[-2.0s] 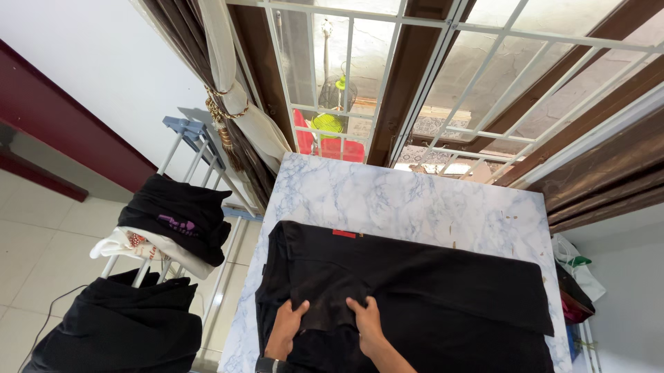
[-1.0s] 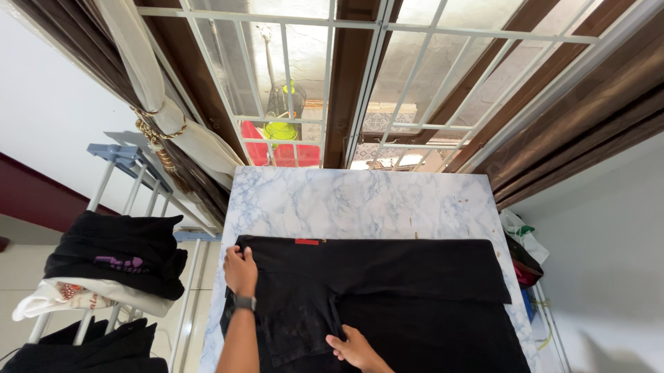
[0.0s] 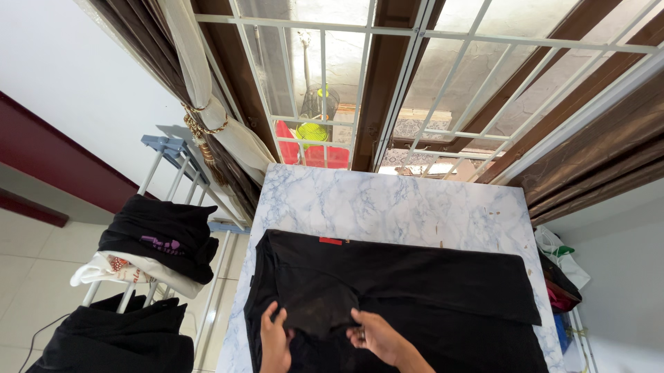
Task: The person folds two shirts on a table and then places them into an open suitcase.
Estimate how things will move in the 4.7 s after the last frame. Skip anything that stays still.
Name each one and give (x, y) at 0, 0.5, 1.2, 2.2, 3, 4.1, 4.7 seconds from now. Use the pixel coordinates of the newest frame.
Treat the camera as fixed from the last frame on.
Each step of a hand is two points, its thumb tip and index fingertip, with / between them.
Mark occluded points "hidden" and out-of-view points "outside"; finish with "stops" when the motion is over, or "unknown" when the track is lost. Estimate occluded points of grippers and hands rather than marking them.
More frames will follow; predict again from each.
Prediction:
left hand: (283, 308)/(279, 301) (282, 281)/(276, 280) (283, 291)/(278, 296) (327, 290)/(319, 269) (324, 276)/(317, 255) (340, 269)/(330, 248) (338, 270)/(329, 249)
right hand: (352, 310)/(356, 323) (355, 288)/(356, 284) (357, 282)/(361, 288) (332, 304)/(335, 280) (333, 285)/(336, 265) (376, 268)/(388, 250) (529, 307)/(548, 307)

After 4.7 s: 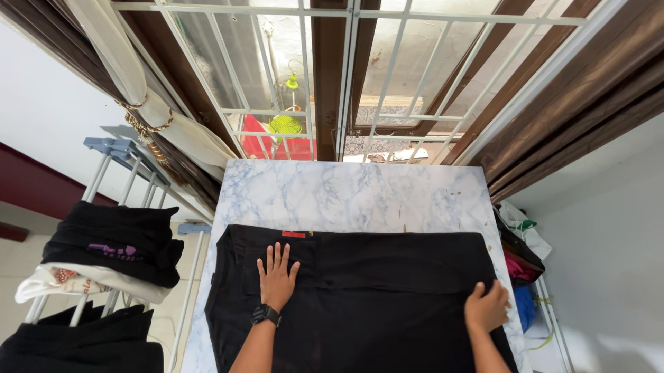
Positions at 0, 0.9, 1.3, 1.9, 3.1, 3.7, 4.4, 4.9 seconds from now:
black T-shirt with printed graphic: (358, 304) (360, 296) (360, 300) (366, 300) (359, 273) (354, 275) (354, 237) (354, 232)
left hand: (297, 264)/(286, 244) (323, 259)/(308, 240) (323, 263)/(307, 243) (321, 264)/(302, 244) (286, 264)/(267, 244) (263, 310)/(253, 322) (250, 224)/(261, 227) (257, 210)/(262, 213)
right hand: (480, 280)/(498, 278) (338, 267)/(339, 245) (413, 254)/(417, 233) (456, 258)/(472, 241) (465, 272)/(486, 265) (490, 328)/(499, 331) (484, 234)/(478, 228) (489, 225)/(486, 225)

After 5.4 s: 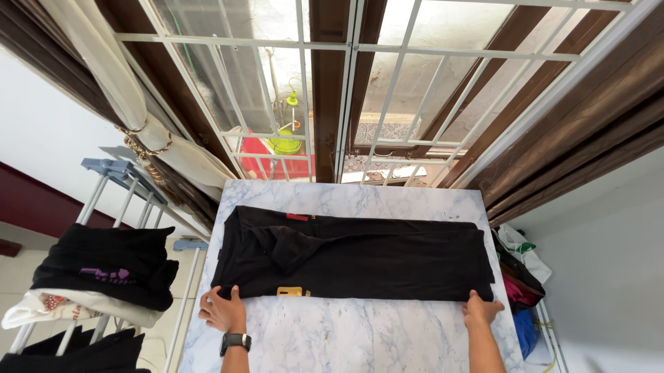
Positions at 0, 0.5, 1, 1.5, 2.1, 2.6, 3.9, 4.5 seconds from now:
black T-shirt with printed graphic: (351, 258) (362, 283) (360, 316) (358, 319) (364, 309) (366, 321) (351, 313) (358, 312)
left hand: (235, 286)/(220, 288) (226, 313)/(218, 317) (248, 310)/(246, 313) (246, 297)/(246, 299) (253, 327)/(242, 325) (257, 298)/(248, 288) (323, 295)/(318, 289) (327, 293)/(319, 274)
right hand: (471, 292)/(498, 300) (489, 319)/(523, 325) (429, 311)/(426, 312) (295, 313)/(302, 321) (318, 329)/(328, 318) (327, 318)/(333, 300) (406, 330)/(417, 309) (433, 325)/(438, 303)

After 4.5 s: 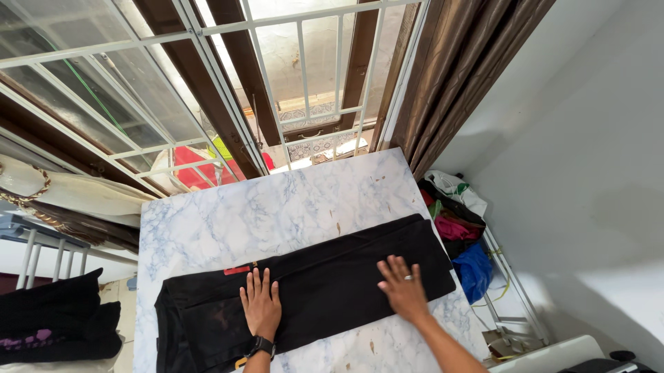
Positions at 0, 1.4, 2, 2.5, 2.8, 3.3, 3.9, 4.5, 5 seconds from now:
black T-shirt with printed graphic: (311, 293) (299, 303) (302, 304) (303, 304) (298, 308) (302, 309) stops
left hand: (276, 284)/(265, 269) (278, 284)/(266, 266) (279, 284)/(268, 266) (280, 283)/(268, 264) (272, 292)/(257, 272) (238, 318)/(227, 299) (210, 313)/(198, 294) (251, 291)/(245, 270) (195, 286)/(188, 271)
right hand: (381, 284)/(381, 262) (307, 301)/(310, 277) (395, 256)/(397, 236) (355, 306)/(354, 283) (429, 273)/(437, 257) (245, 351)/(242, 326) stops

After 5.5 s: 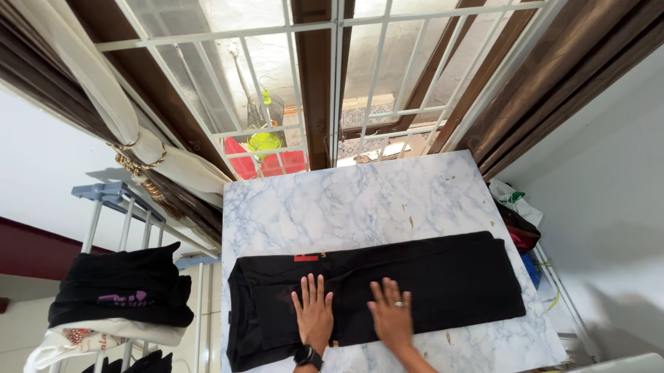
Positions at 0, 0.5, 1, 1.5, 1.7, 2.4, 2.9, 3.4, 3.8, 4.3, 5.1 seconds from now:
black T-shirt with printed graphic: (376, 295) (376, 294) (376, 290) (372, 292) (367, 292) (356, 292) (352, 292) (353, 289) (352, 292) (358, 289) (360, 289)
left hand: (331, 295)/(319, 275) (354, 295)/(340, 276) (381, 300)/(372, 279) (382, 302)/(372, 281) (381, 302)/(371, 281) (379, 303)/(370, 282) (379, 303)/(371, 282) (388, 293)/(378, 277) (438, 272)/(419, 256) (435, 258)/(412, 240) (469, 268)/(464, 249)
right hand: (371, 304)/(376, 282) (458, 285)/(472, 269) (485, 272)/(505, 260) (487, 269)/(498, 264) (471, 279)/(481, 265) (473, 290)/(478, 284) (453, 293)/(456, 288) (447, 317)/(443, 298) (448, 326)/(444, 308) (452, 328)/(445, 313) (476, 308)/(485, 291)

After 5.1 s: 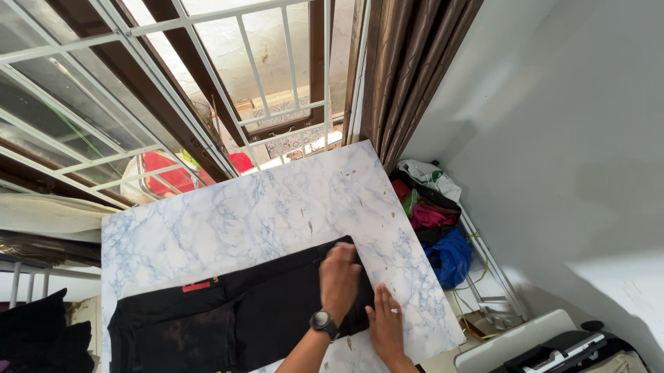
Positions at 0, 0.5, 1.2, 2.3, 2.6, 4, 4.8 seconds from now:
black T-shirt with printed graphic: (244, 314) (245, 309) (245, 316) (305, 303) (299, 308) (269, 320) (269, 319)
left hand: (355, 269)/(351, 251) (361, 257)/(354, 236) (339, 291)/(333, 270) (358, 316)/(356, 298) (359, 296)/(358, 281) (218, 306)/(227, 299) (241, 329)/(229, 310)
right hand: (369, 308)/(379, 287) (365, 312)/(377, 291) (367, 310)/(374, 291) (401, 264)/(413, 255) (383, 275)/(391, 262) outside/(223, 362) (308, 316)/(317, 297)

